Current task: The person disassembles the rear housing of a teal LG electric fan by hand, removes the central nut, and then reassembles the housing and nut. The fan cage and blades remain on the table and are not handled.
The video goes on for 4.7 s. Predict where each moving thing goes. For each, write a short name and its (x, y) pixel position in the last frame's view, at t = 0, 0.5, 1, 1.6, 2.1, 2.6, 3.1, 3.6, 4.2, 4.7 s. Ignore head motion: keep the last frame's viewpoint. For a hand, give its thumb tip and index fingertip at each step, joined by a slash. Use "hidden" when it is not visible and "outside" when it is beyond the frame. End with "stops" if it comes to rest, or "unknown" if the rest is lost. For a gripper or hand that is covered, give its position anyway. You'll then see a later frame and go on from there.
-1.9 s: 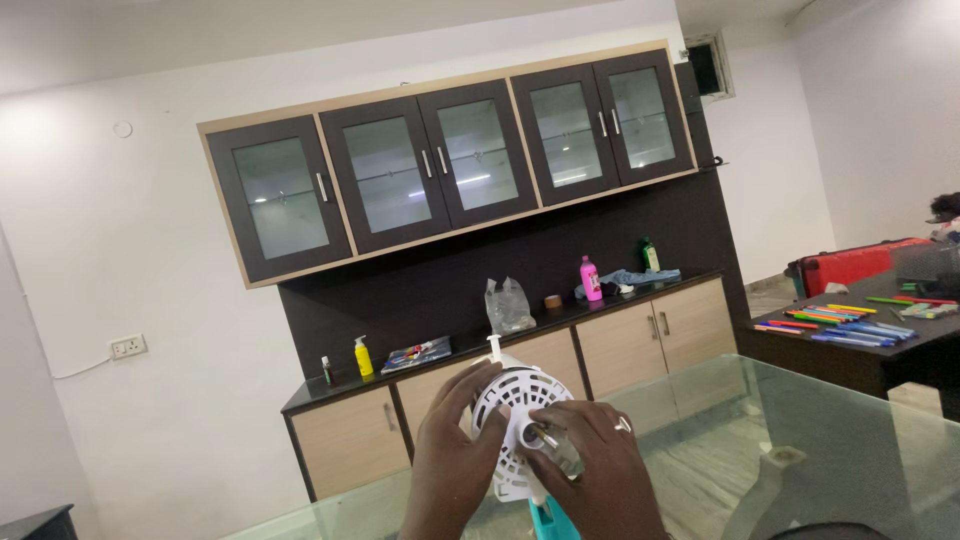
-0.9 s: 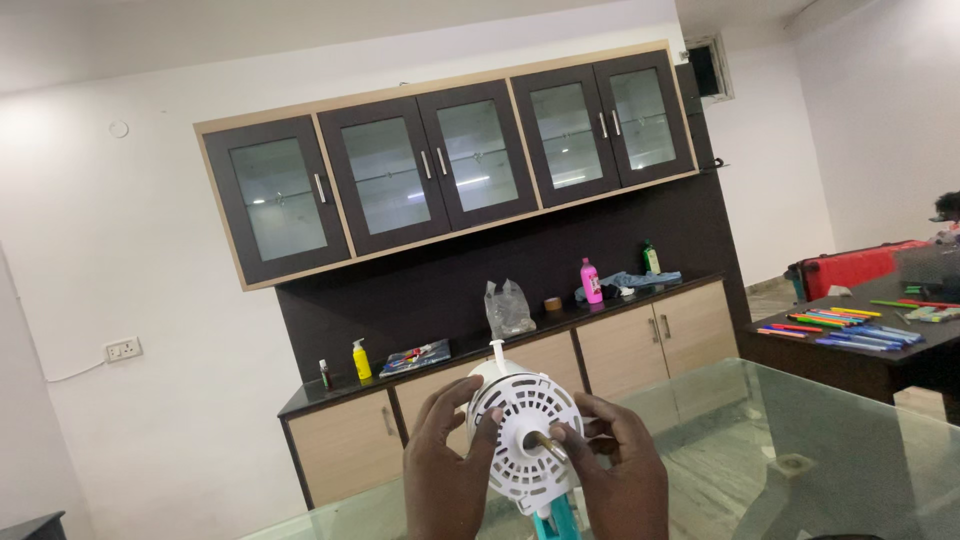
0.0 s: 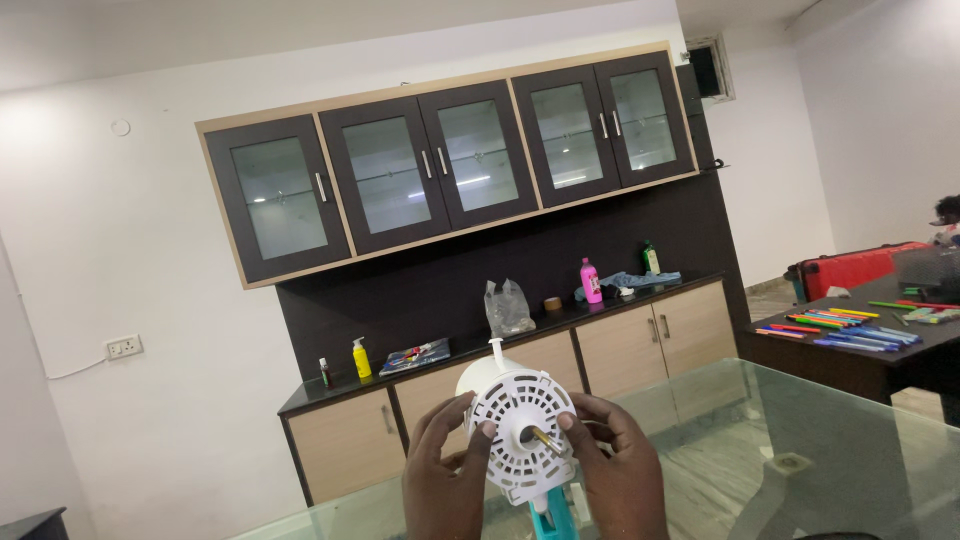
left hand: (490, 423)/(471, 392) (500, 418)/(483, 378) (500, 412)/(486, 375) (508, 435)/(468, 398) (503, 432)/(471, 408) (502, 446)/(470, 395) (498, 436)/(463, 404) (498, 443)/(463, 395) (490, 432)/(462, 391) (503, 439)/(469, 390)
right hand: (561, 412)/(568, 396) (573, 412)/(574, 398) (574, 419)/(580, 404) (578, 417)/(584, 402) (569, 414)/(575, 410) (561, 420)/(569, 403) (557, 425)/(571, 411) (552, 441)/(568, 401) (549, 444)/(568, 410) (564, 437)/(578, 401)

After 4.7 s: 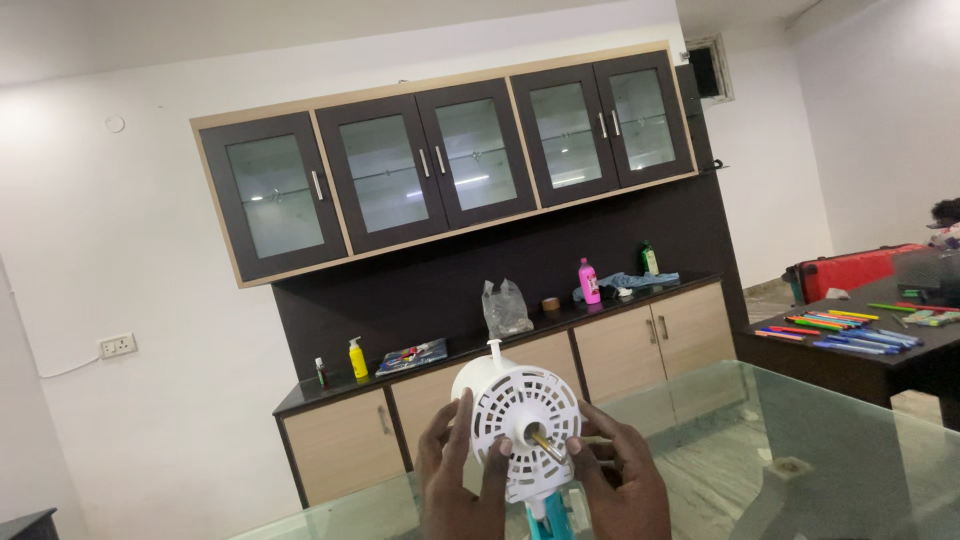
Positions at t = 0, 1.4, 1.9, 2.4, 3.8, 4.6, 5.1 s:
right hand: (567, 437)/(581, 400) (567, 431)/(579, 396) (573, 418)/(580, 407) (575, 406)/(575, 406) (559, 390)/(558, 392) (558, 395)/(551, 385) (561, 403)/(563, 383)

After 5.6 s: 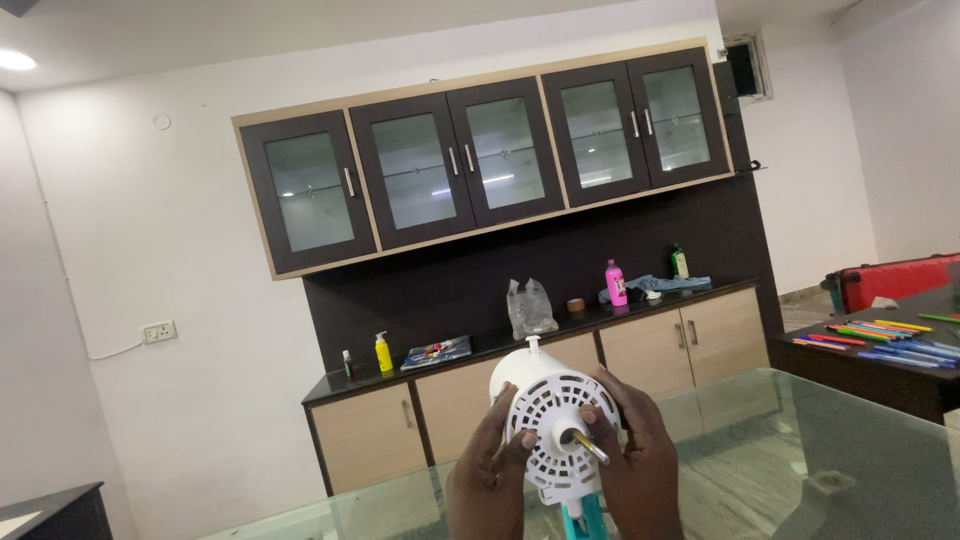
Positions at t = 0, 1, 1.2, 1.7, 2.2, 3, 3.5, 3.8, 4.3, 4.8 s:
white slotted motor cover: (562, 436) (559, 430) (559, 431) (560, 436) (560, 423) (591, 360) stops
left hand: (535, 426)/(508, 393) (533, 420)/(507, 387) (532, 420)/(503, 382) (529, 420)/(509, 383) (529, 424)/(485, 378) outside outside outside outside outside
right hand: (588, 407)/(600, 377) (599, 394)/(594, 376) (599, 395)/(595, 377) (600, 395)/(596, 382) (603, 411)/(605, 384) outside outside outside outside outside

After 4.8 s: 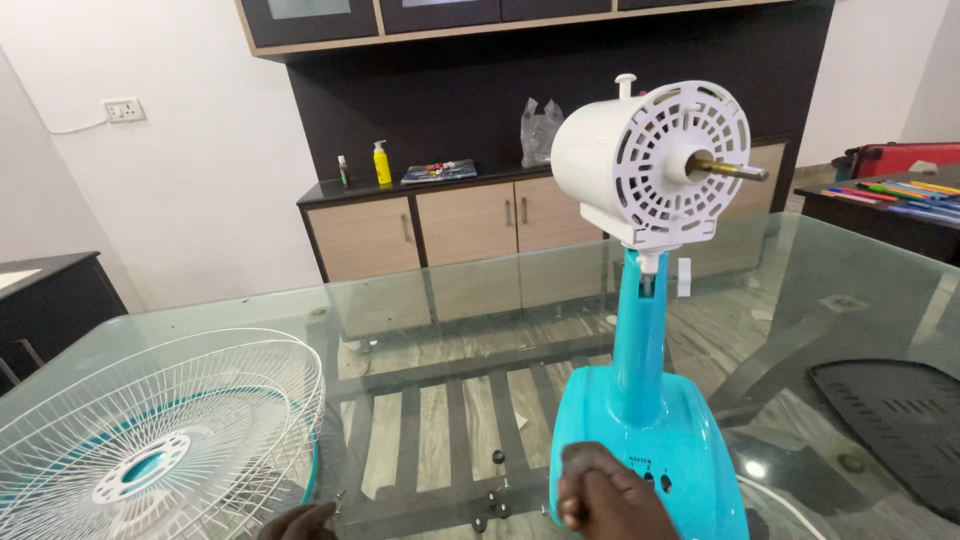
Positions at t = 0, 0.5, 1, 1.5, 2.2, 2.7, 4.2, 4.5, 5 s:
white slotted motor cover: (684, 162) (684, 162) (684, 162) (751, 150) (659, 197) (586, 259) (565, 326) (575, 320) (566, 336)
teal LG fan body with white motor: (641, 330) (641, 330) (645, 310) (722, 309) (801, 327) (754, 343) (732, 348) (724, 339) (759, 352)
left hand: (322, 507)/(321, 497) (531, 512)/(522, 447) (539, 522)/(537, 478) (556, 487)/(540, 456) (565, 260)/(538, 246) (530, 342)/(522, 346) (578, 379)/(542, 313) (579, 382)/(554, 311) (551, 380)/(537, 322)
right hand: (580, 469)/(569, 477) (619, 354)/(692, 320) (612, 315)/(649, 306) (695, 328)/(719, 300) (743, 369)/(740, 328) (734, 378)/(711, 343) (706, 377)/(699, 356) (637, 298)/(631, 286) (571, 303)/(565, 305)

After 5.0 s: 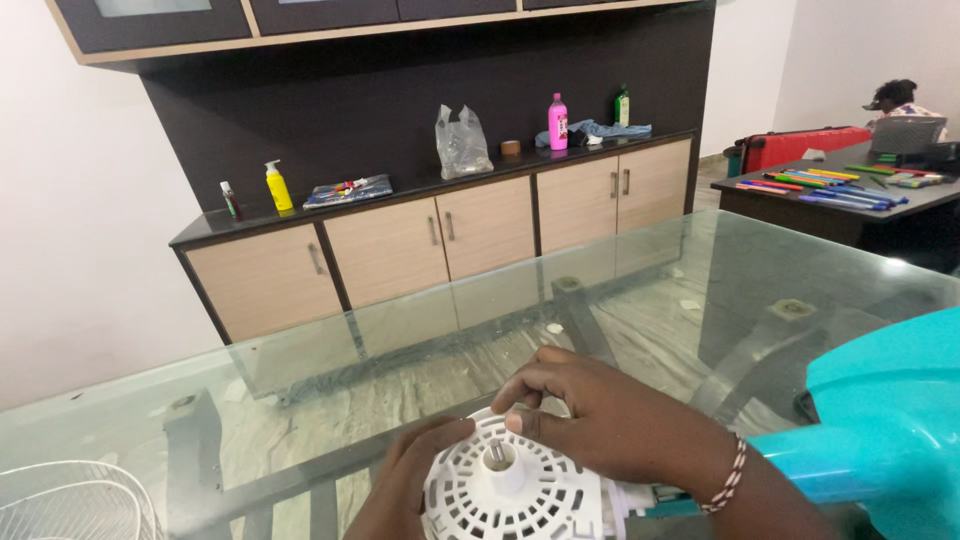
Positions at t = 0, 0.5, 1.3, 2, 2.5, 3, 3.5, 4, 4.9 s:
white slotted motor cover: (507, 483) (503, 474) (525, 470) (510, 464) (529, 457) (535, 453) (535, 464) (541, 455) (545, 437)
teal LG fan body with white motor: (780, 462) (853, 426) (898, 404) (883, 411) (890, 408) (886, 391) (892, 390) (895, 391) (874, 432)
left hand: (495, 516)/(469, 419) (450, 460)/(464, 433) (492, 529)/(479, 434) outside/(497, 414) (474, 457)/(444, 392) (471, 458)/(445, 395) (498, 477)/(477, 405) (490, 466)/(479, 395) (549, 488)/(482, 387)
right hand: (509, 423)/(502, 411) (562, 521)/(534, 426) outside/(537, 428) (574, 537)/(527, 390) outside/(534, 394) outside/(573, 368) outside/(573, 379) outside/(575, 395) (582, 518)/(551, 421)

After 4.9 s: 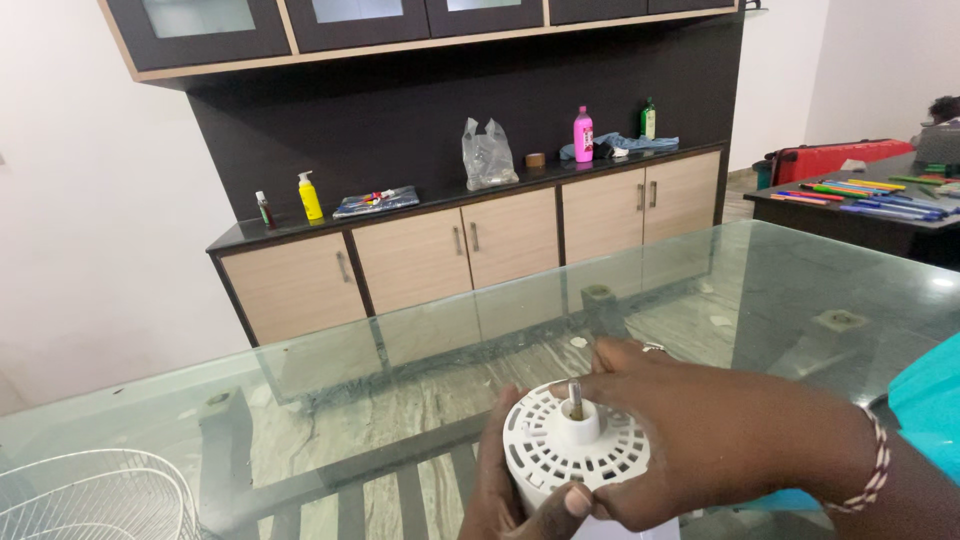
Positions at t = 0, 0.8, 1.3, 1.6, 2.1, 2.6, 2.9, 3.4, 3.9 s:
white slotted motor cover: (578, 436) (576, 411) (573, 446) (582, 448) (577, 458) (569, 464) (571, 467) (591, 468) (595, 457)
teal LG fan body with white motor: (907, 442) (857, 460) (862, 477) (858, 479) (864, 482) (850, 482) (851, 482) (859, 485) (854, 474)
left hand: (579, 488)/(511, 393) (562, 447)/(524, 393) (543, 490)/(499, 420) (497, 466)/(505, 429) (517, 472)/(508, 426) (494, 471)/(489, 434) (492, 477)/(490, 432) (566, 514)/(509, 450) (574, 496)/(511, 431)
right hand: (613, 516)/(580, 425) (594, 358)/(574, 371) (588, 404)/(567, 403) (594, 413)/(576, 410) (588, 399)/(566, 423) (576, 406)/(566, 418) (576, 408)/(559, 416) (580, 401)/(566, 418) (589, 394)/(566, 412)

